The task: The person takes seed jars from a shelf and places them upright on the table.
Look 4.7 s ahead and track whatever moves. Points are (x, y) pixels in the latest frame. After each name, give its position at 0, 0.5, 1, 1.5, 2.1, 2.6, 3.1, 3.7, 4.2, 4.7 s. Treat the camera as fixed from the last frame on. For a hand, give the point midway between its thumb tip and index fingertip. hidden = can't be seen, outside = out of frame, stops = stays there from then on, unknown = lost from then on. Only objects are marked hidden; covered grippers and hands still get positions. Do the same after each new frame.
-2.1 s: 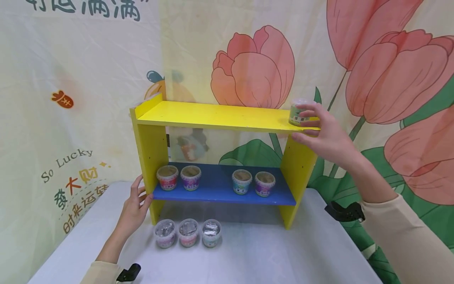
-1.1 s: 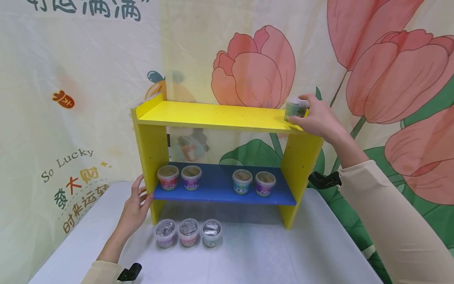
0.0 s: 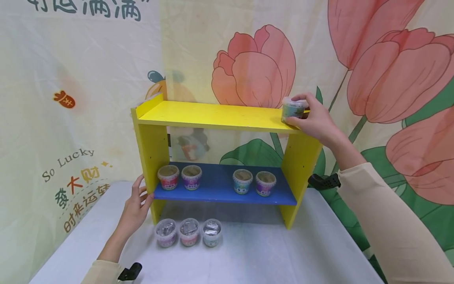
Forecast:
seed jar with green-teal label: (293, 110) (290, 114) (290, 119) (282, 145) (268, 175) (255, 196) (247, 214) (241, 223) (237, 226) (235, 229)
right hand: (288, 108) (284, 112) (285, 120) (277, 146) (262, 178) (249, 200) (241, 218) (237, 226) (232, 230) (231, 231)

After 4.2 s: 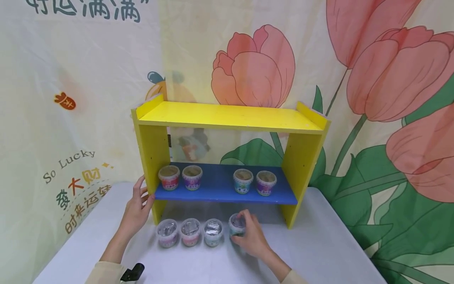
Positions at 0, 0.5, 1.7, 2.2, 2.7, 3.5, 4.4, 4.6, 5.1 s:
right hand: (233, 230) (231, 231) (231, 235) (217, 217) (187, 199) (167, 187) (160, 182) (160, 185) (161, 188)

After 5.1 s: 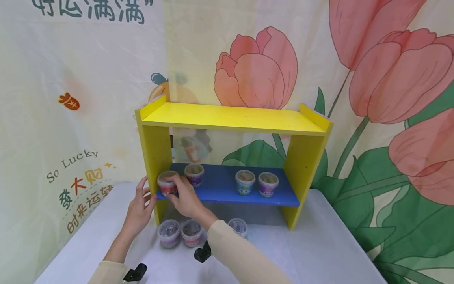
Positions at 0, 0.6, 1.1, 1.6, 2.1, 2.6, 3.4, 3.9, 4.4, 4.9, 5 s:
seed jar with red label: (168, 183) (175, 189) (197, 193) (226, 201) (250, 209) (262, 216) (261, 228) (259, 230) stops
right hand: (163, 188) (171, 194) (192, 198) (221, 205) (246, 213) (259, 219) (257, 233) (256, 235) stops

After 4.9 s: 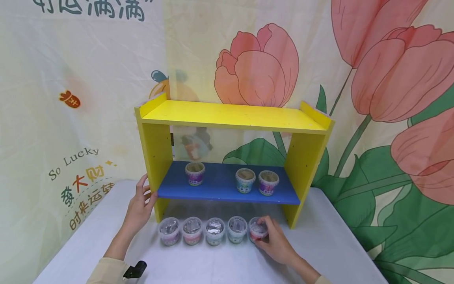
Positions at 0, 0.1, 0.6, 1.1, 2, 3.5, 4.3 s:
right hand: (255, 234) (255, 234) (258, 234) (245, 220) (207, 182) (189, 176) (190, 180)

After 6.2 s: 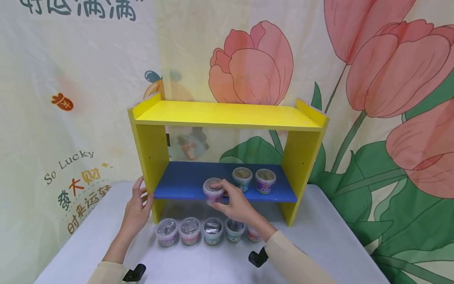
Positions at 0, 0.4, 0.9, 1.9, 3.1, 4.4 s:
seed jar with purple label: (214, 191) (223, 194) (234, 201) (277, 213) (279, 225) (276, 231)
right hand: (209, 197) (218, 200) (231, 207) (273, 218) (276, 231) (274, 228)

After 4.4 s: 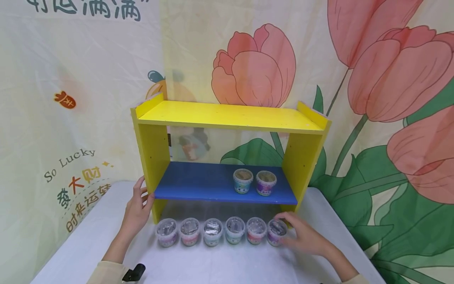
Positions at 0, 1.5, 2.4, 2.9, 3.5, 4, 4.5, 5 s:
seed jar with light blue label: (243, 181) (243, 181) (240, 181) (239, 182) (241, 186) (248, 192) (258, 198) (275, 205)
right hand: (274, 230) (240, 189) (233, 184) (234, 186) (236, 191) (243, 196) (254, 203) (270, 209)

